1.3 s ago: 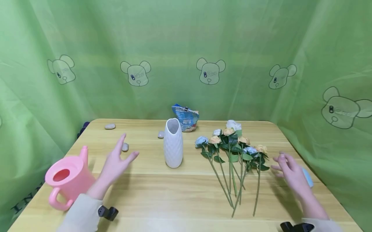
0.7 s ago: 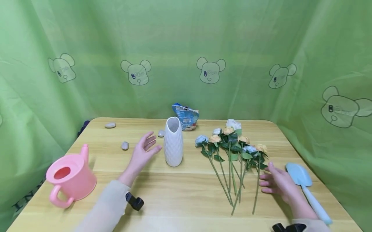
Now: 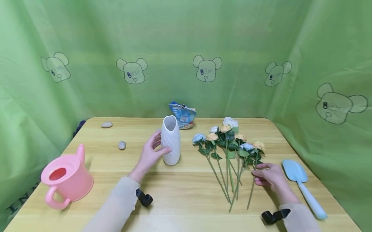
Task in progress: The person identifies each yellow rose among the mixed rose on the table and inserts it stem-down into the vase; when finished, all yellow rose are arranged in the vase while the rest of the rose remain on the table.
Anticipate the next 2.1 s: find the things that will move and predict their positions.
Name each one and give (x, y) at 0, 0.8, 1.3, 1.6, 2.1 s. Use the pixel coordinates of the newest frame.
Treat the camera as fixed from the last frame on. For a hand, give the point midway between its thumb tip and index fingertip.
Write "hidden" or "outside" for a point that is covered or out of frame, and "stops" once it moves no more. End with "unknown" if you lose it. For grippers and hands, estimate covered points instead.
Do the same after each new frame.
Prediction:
yellow rose: (256, 164) (244, 133) (216, 111) (204, 86) (182, 71)
right hand: (262, 168) (250, 138) (223, 116) (211, 96) (189, 84)

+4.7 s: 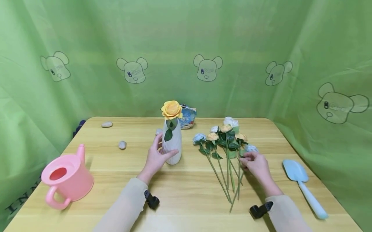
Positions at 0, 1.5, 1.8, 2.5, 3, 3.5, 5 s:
yellow rose: (239, 155) (243, 128) (232, 115) (206, 65) (190, 61) (177, 83) (171, 99)
right hand: (249, 156) (249, 133) (238, 123) (208, 79) (195, 77) (187, 97) (228, 130)

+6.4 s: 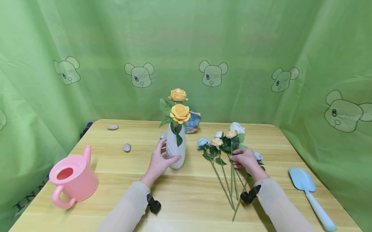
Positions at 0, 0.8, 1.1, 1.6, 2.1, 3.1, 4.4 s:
yellow rose: (231, 154) (233, 137) (232, 120) (231, 86) (226, 75) (194, 97) (188, 108)
right hand: (240, 154) (241, 140) (237, 126) (232, 95) (223, 85) (199, 110) (230, 149)

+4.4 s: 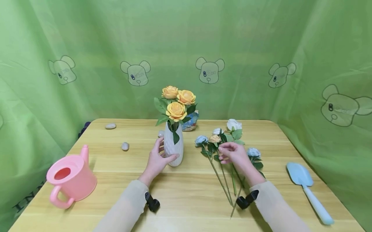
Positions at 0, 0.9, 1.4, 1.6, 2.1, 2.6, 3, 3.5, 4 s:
yellow rose: (220, 159) (219, 159) (220, 157) (221, 153) (223, 137) (237, 112) (244, 95) (217, 102) (201, 108)
right hand: (227, 146) (228, 161) (229, 161) (231, 158) (231, 143) (235, 119) (233, 104) (214, 109) (200, 117)

